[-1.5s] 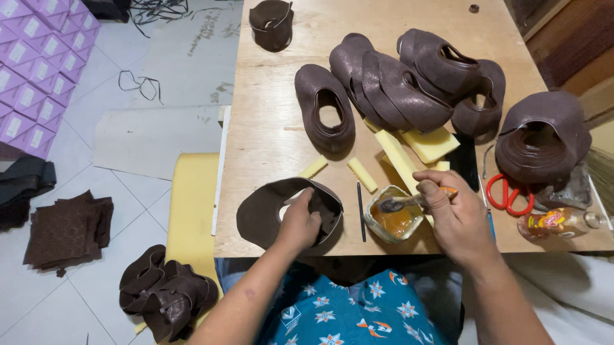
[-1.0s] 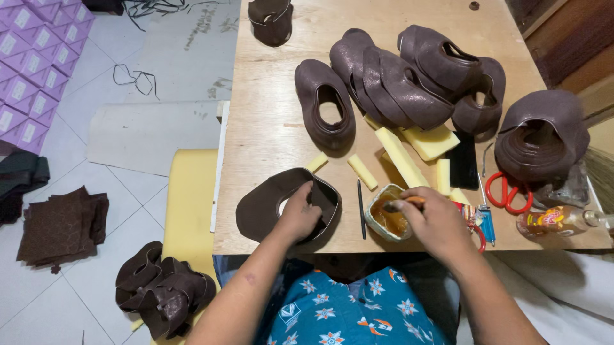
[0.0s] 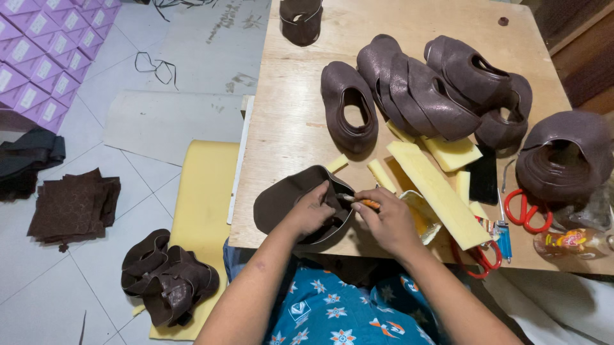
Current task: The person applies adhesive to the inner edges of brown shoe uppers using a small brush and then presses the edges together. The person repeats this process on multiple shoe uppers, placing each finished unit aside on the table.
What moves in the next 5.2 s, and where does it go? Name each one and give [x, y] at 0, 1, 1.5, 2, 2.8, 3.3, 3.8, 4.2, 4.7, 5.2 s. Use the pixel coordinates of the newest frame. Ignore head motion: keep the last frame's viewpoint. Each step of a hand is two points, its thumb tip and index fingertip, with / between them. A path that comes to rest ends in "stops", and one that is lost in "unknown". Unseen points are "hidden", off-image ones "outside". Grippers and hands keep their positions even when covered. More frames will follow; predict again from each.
small glue brush with orange handle: [358, 200] [431, 203] [455, 206] [354, 194] [359, 203] [356, 203] [354, 199] [351, 192] [342, 203] [416, 199]
brown leather shoe upper: [301, 206] [301, 208] [302, 206] [300, 204] [299, 206] [298, 205] [298, 204] [291, 216] stops
left hand: [332, 212]/[333, 182] [330, 214]/[325, 183] [331, 213]/[329, 180] [331, 211]/[335, 178] [328, 214]/[326, 176] [323, 195]/[323, 198] [319, 192]/[319, 193] [314, 194]/[316, 195] [308, 193]/[310, 189] [309, 192]/[312, 188]
right hand: [358, 204]/[359, 196] [430, 202]/[429, 199] [447, 212]/[451, 205] [351, 203]/[353, 191] [360, 208]/[360, 201] [353, 212]/[352, 202] [352, 205]/[354, 195] [347, 195]/[349, 188] [339, 204]/[343, 199] [408, 199]/[413, 195]

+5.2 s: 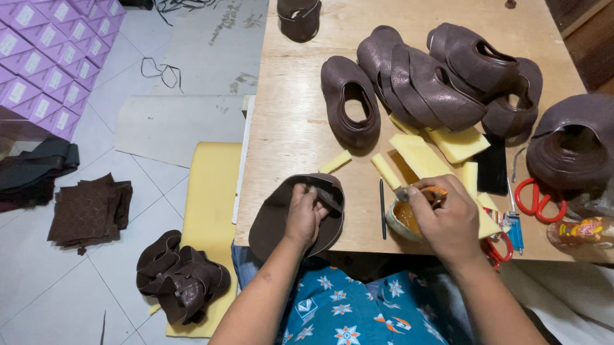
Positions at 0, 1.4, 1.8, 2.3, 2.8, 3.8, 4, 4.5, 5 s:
small glue brush with orange handle: [420, 193] [352, 205] [369, 192] [382, 191] [422, 209] [365, 196] [381, 188] [375, 186] [363, 196]
brown leather shoe upper: [295, 217] [296, 216] [299, 198] [301, 196] [306, 192] [305, 189] [308, 190] [310, 185] [299, 185]
left hand: [313, 189]/[316, 185] [317, 189]/[320, 183] [336, 183]/[334, 182] [337, 179]/[336, 181] [340, 175]/[338, 177] [344, 179]/[340, 177] [346, 176]/[341, 174] [349, 175]/[345, 174] [333, 185]/[331, 189]
right hand: [411, 193]/[417, 188] [356, 205]/[357, 200] [370, 196]/[374, 187] [381, 193]/[382, 189] [415, 209]/[424, 198] [364, 201]/[363, 190] [374, 197]/[375, 189] [370, 196]/[372, 188] [362, 195]/[363, 192]

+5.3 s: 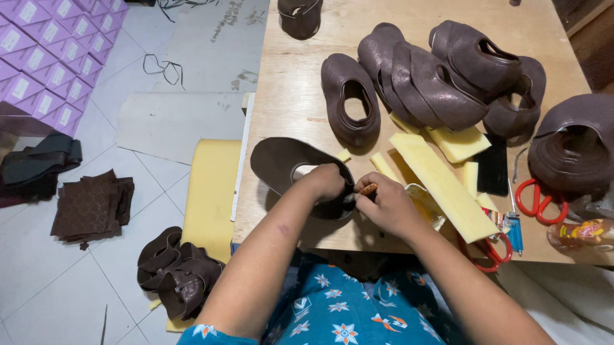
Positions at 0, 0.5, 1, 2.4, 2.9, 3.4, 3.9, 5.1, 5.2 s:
small glue brush with orange handle: [361, 194] [408, 183] [453, 196] [366, 201] [370, 196] [373, 196] [367, 191] [372, 199] [372, 195]
brown leather shoe upper: [301, 176] [305, 175] [307, 169] [316, 165] [321, 164] [320, 164] [320, 166] [317, 170] [318, 171]
left hand: [340, 182]/[335, 184] [340, 178]/[338, 183] [339, 178]/[336, 180] [347, 174]/[346, 177] [346, 178]/[345, 180] [352, 171]/[349, 177] [353, 175]/[349, 182] [357, 183]/[351, 187] [356, 183]/[350, 187]
right hand: [359, 199]/[361, 191] [400, 189]/[407, 181] [438, 210]/[447, 200] [363, 206]/[361, 190] [369, 208]/[368, 193] [372, 201]/[372, 191] [367, 197]/[368, 188] [367, 203]/[373, 194] [367, 207]/[369, 195]

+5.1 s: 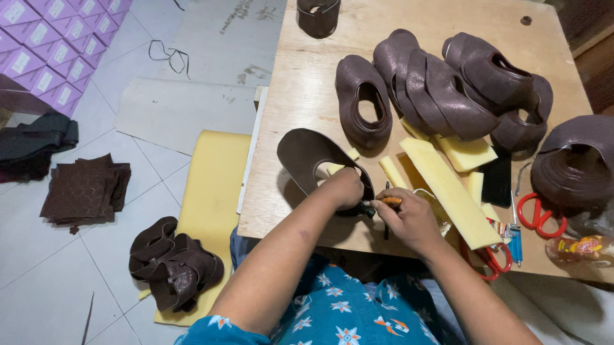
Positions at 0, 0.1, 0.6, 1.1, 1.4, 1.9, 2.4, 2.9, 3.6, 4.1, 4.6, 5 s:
small glue brush with orange handle: [380, 202] [381, 199] [397, 210] [383, 211] [383, 222] [377, 217] [390, 200] [385, 169] [366, 116] [424, 40] outside [414, 127]
brown leather shoe upper: [323, 170] [324, 171] [324, 173] [323, 173] [323, 174] [320, 174] [318, 181] [305, 179] [321, 144] [371, 42] [363, 21] [363, 21]
left hand: [362, 186]/[356, 189] [361, 185]/[354, 189] [361, 187]/[352, 192] [360, 186]/[353, 192] [359, 184]/[350, 188] [354, 182]/[348, 189] [349, 179]/[343, 181] [347, 183]/[342, 180] [308, 174]/[297, 162] [323, 164]/[313, 161] [322, 170]/[313, 168] [322, 168]/[313, 166]
right hand: [375, 206]/[381, 198] [374, 210]/[377, 198] [393, 209]/[396, 205] [379, 213]/[383, 207] [381, 225]/[384, 218] [375, 224]/[375, 214] [385, 236]/[387, 221] [351, 173]/[353, 162] [360, 127]/[360, 125] [405, 48]/[405, 49] [397, 5]/[396, 10] [373, 141]/[377, 131]

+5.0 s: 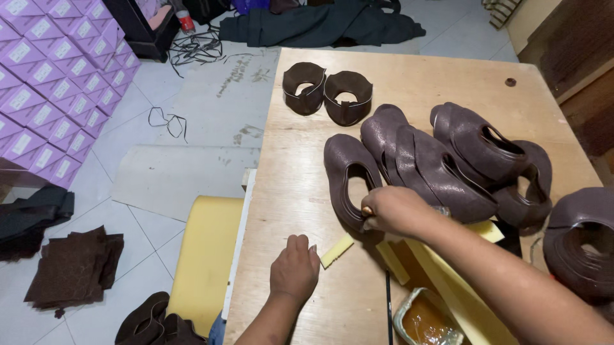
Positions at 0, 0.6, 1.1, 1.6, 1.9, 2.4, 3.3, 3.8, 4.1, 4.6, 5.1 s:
small glue brush with orange handle: [408, 211] [417, 243] [398, 280] [372, 280] [367, 280] [435, 290] [475, 330] [373, 308] [359, 309] [375, 297] [363, 306]
brown leather shoe upper: [352, 182] [359, 189] [348, 244] [290, 275] [294, 265] [304, 297] [305, 301] [304, 298] stops
left hand: [315, 251]/[306, 248] [311, 243]/[306, 238] [343, 285]/[345, 272] [345, 289]/[346, 267] [342, 285]/[343, 266] [336, 284]/[333, 274] [341, 290]/[342, 270] [344, 296]/[343, 264] [348, 298]/[340, 263] [345, 303]/[336, 261] [346, 301]/[334, 256]
right hand: [366, 225]/[369, 214] [369, 234]/[367, 231] [374, 273]/[370, 256] [349, 284]/[350, 284] [357, 288]/[357, 279] [415, 279]/[413, 268] outside/[478, 334] [377, 312]/[381, 302] [356, 316]/[361, 306] [375, 305]/[376, 296] [364, 311]/[365, 297]

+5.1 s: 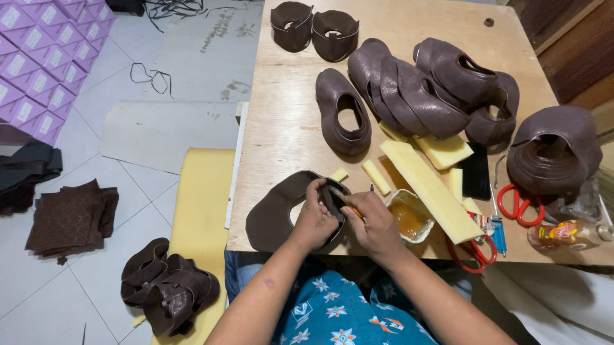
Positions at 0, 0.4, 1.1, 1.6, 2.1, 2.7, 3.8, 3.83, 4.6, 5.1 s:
small glue brush with orange handle: [349, 206] [413, 197] [415, 226] [344, 210] [397, 195] [452, 209] [363, 201] [362, 201] [357, 208] [349, 203]
left hand: [334, 218]/[323, 181] [333, 218]/[322, 179] [331, 219]/[320, 179] [335, 217]/[320, 177] [331, 218]/[318, 176] [331, 214]/[318, 174] [332, 214]/[320, 174] [332, 214]/[320, 174] [325, 185]/[323, 186] [316, 194]/[318, 199]
right hand: [349, 210]/[351, 200] [415, 204]/[417, 199] [424, 217]/[423, 211] [340, 209]/[341, 196] [401, 203]/[405, 196] [445, 215]/[453, 206] [367, 206]/[367, 199] [365, 208]/[366, 200] [362, 215]/[361, 207] [347, 207]/[351, 199]

